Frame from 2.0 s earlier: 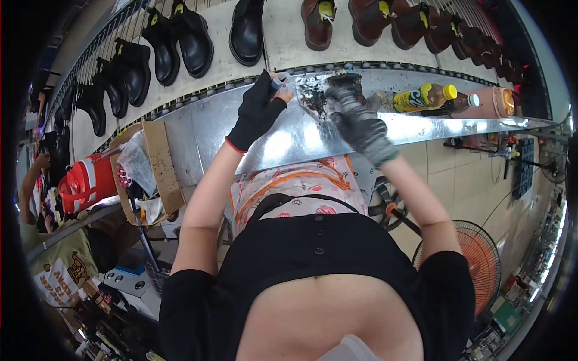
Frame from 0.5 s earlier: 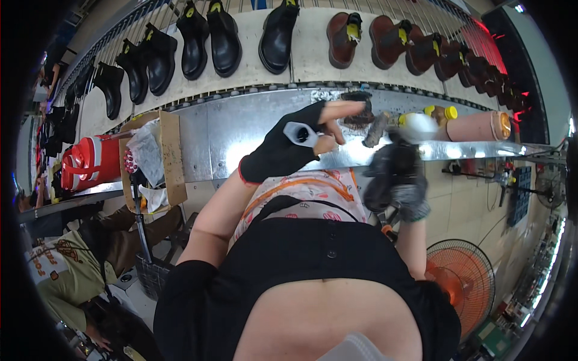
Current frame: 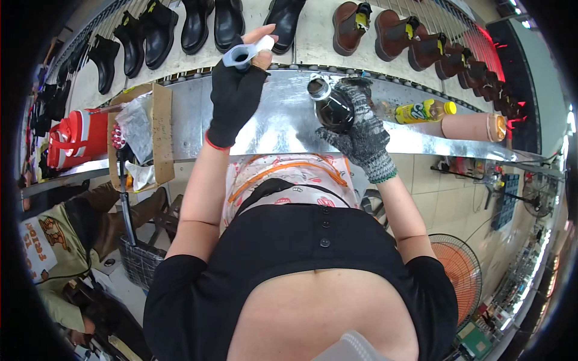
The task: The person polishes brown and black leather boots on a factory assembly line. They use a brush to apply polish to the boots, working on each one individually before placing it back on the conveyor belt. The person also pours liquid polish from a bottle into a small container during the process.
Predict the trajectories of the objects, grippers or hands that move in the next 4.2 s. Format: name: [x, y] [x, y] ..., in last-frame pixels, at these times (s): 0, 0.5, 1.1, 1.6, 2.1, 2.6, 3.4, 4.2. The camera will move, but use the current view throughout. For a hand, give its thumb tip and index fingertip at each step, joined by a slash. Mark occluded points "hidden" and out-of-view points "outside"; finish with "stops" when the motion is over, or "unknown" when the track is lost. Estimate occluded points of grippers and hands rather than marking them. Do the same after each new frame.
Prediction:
syringe barrel: [238, 57] [322, 105] [329, 107] [333, 111] stops
bottle of black polish: [332, 106] [372, 93] [374, 93] stops
left hand: [279, 61]/[282, 38] [327, 119]/[331, 109] [333, 127]/[338, 113] [333, 130]/[344, 111] [335, 130]/[345, 111] stops
right hand: [321, 130]/[340, 88] [379, 101]/[373, 65] [388, 94]/[372, 61] [393, 94]/[373, 59] [392, 93]/[372, 58] [389, 95]/[373, 59] [390, 94]/[375, 61] [382, 102]/[371, 62]

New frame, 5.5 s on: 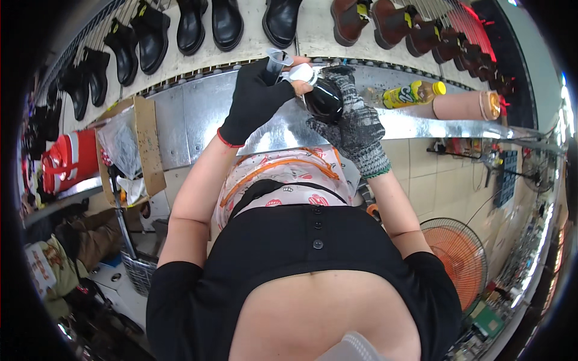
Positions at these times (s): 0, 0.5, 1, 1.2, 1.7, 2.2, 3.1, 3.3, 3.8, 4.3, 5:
syringe barrel: [275, 65] [282, 116] [199, 63] [200, 77] [214, 77] [281, 78] [327, 78] [329, 81] [366, 99] [347, 126] [344, 126]
white syringe plunger: hidden [322, 110] [322, 110] [322, 110] [322, 110] [343, 98] [364, 81] [364, 85] [390, 104] hidden hidden
bottle of black polish: [323, 97] [339, 174] [463, 118] [448, 109] [443, 105] stops
white bottle cap: [302, 74] [366, 153] [508, 117] [476, 110] [466, 102] stops
black leather ankle boot: [282, 22] [282, 22] [282, 22] [282, 22] [282, 22] [282, 22] [282, 22] [282, 22] [282, 22] [291, 26] [303, 33]
left hand: [304, 87]/[306, 63] [318, 171]/[329, 153] [234, 70]/[242, 43] [232, 82]/[236, 68] [240, 85]/[246, 79] [287, 84]/[282, 82] [328, 92]/[322, 85] [327, 94]/[325, 82] [354, 105]/[359, 95] [353, 34]/[337, 7] [321, 15]/outside
right hand: [314, 120]/[330, 79] [350, 195]/[309, 141] [454, 117]/[466, 108] [442, 105]/[459, 106] [400, 129]/[403, 123] [341, 116]/[350, 98] [362, 94]/[365, 74] [366, 95]/[368, 76] [387, 113]/[393, 106] [344, 145]/[352, 139] [332, 133]/[336, 131]

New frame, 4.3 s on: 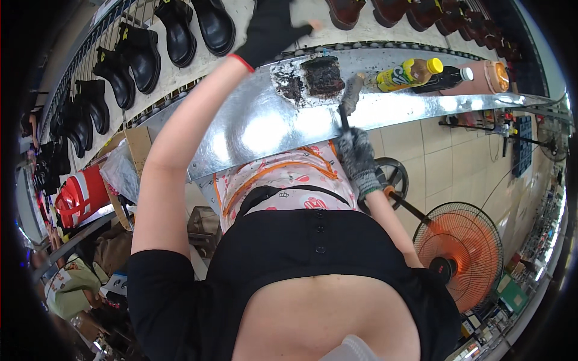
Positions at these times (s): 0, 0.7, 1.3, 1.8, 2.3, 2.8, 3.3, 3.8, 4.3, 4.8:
syringe barrel: [343, 117] [339, 118] [343, 106] [341, 110] [338, 123] [340, 115] [344, 117] [357, 106] [350, 111] [351, 110]
black leather ankle boot: [270, 19] [279, 27] [274, 20] [307, 11] [298, 14] [269, 26] [207, 74] [214, 119] [216, 118] [212, 115]
left hand: [318, 19]/outside [293, 5]/outside outside [292, 10]/[281, 0] [324, 14]/outside outside [187, 61]/[178, 56] [187, 104]/[177, 93] [175, 58]/[204, 55] [155, 58]/[184, 81]
right hand: [342, 139]/[351, 130] [327, 129]/[332, 125] [331, 121]/[336, 118] [329, 124]/[333, 118] [325, 136]/[334, 121] [328, 127]/[331, 120] [334, 137]/[343, 133] [358, 124]/[367, 119] [348, 127]/[349, 125] [353, 123]/[351, 112]

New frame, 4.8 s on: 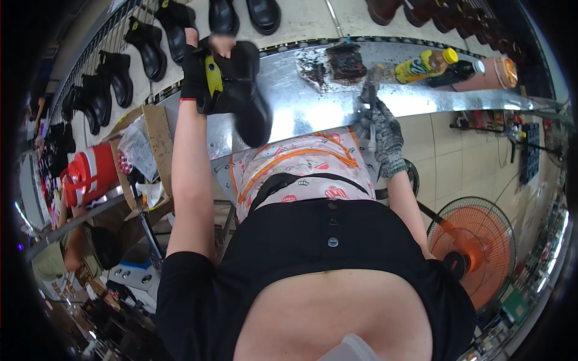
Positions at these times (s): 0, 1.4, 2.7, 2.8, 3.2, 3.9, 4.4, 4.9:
syringe barrel: [371, 97] [307, 50] [281, 52] [280, 53] [265, 59] [249, 88] [258, 95] [290, 104]
white syringe plunger: [372, 135] [354, 93] [329, 82] [326, 84] [309, 91] [283, 106] [299, 108] [327, 119]
black leather ankle boot: [238, 92] [253, 86] [250, 86] [249, 87] [239, 88] [221, 94] [217, 96] [222, 91]
left hand: [187, 31]/[215, 55] [183, 45]/[224, 80] [181, 44]/[224, 76] [179, 44]/[220, 76] [164, 56]/[201, 80] [144, 78]/[174, 88] [143, 85]/[170, 95] [148, 79]/[173, 68]
right hand: [373, 109]/[370, 100] [351, 90]/[330, 63] [325, 107]/[301, 69] [319, 110]/[297, 72] [305, 103]/[283, 76] [285, 110]/[269, 98] [299, 98]/[279, 101] [324, 102]/[309, 110]

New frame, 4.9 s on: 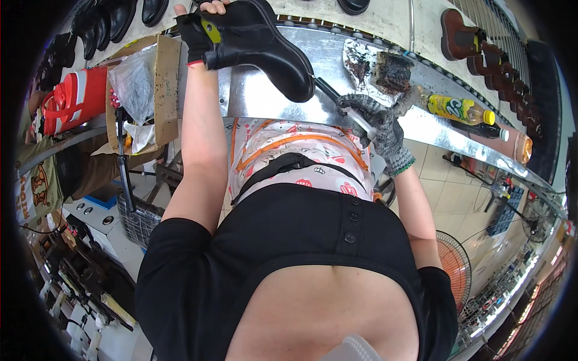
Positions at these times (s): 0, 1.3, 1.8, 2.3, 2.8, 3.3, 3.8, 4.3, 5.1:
syringe barrel: [329, 91] [355, 78] [353, 84] [354, 104] [367, 127] [381, 126] [377, 122] [395, 126] [424, 50]
white syringe plunger: [360, 122] [372, 106] [372, 116] [373, 141] [388, 167] [396, 178] [390, 177] [398, 186] hidden
black leather ankle boot: [256, 47] [287, 69] [304, 80] [315, 84] [319, 84] [327, 70] [325, 63] [320, 60] [316, 52]
left hand: [178, 6]/[213, 3] [267, 66]/[223, 55] [285, 97]/[248, 59] [304, 120]/[297, 88] [311, 111]/[305, 85] [305, 82]/[310, 77] [295, 69]/[306, 67] [282, 68]/[301, 67] [269, 109]/[263, 68]
right hand: [367, 106]/[343, 103] [403, 94]/[372, 89] [377, 116]/[371, 100] [369, 138]/[365, 118] [390, 160]/[377, 141] [393, 181]/[386, 150] [388, 173]/[381, 153] [397, 182]/[398, 155] [369, 69]/[395, 48]

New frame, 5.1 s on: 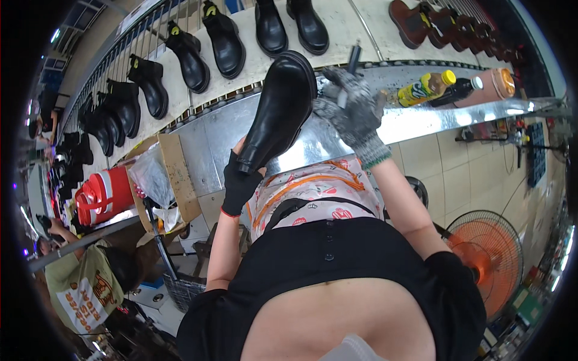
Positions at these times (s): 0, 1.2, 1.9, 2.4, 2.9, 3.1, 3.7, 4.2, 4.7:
syringe barrel: [353, 60] [367, 121] [366, 122] [334, 103] [311, 101] [308, 102] [312, 103] [371, 127] [353, 127]
white syringe plunger: hidden hidden [367, 162] [349, 127] [333, 124] [332, 124] [337, 124] hidden hidden
black leather ankle boot: [280, 108] [280, 122] [275, 137] [276, 137] [275, 137] [276, 137] [275, 137] [277, 83] [358, 7]
left hand: [262, 169]/[245, 138] [266, 156]/[257, 137] [258, 158]/[249, 146] [259, 159]/[247, 147] [258, 159]/[247, 147] [259, 159]/[248, 146] [259, 159]/[248, 148] [251, 103]/[245, 87] [353, 4]/[337, 1]
right hand: [318, 104]/[331, 74] [355, 142]/[358, 131] [367, 140]/[371, 133] [345, 134]/[343, 108] [333, 135]/[319, 105] [330, 135]/[317, 107] [330, 120]/[327, 104] [357, 140]/[363, 130] [343, 142]/[347, 127]

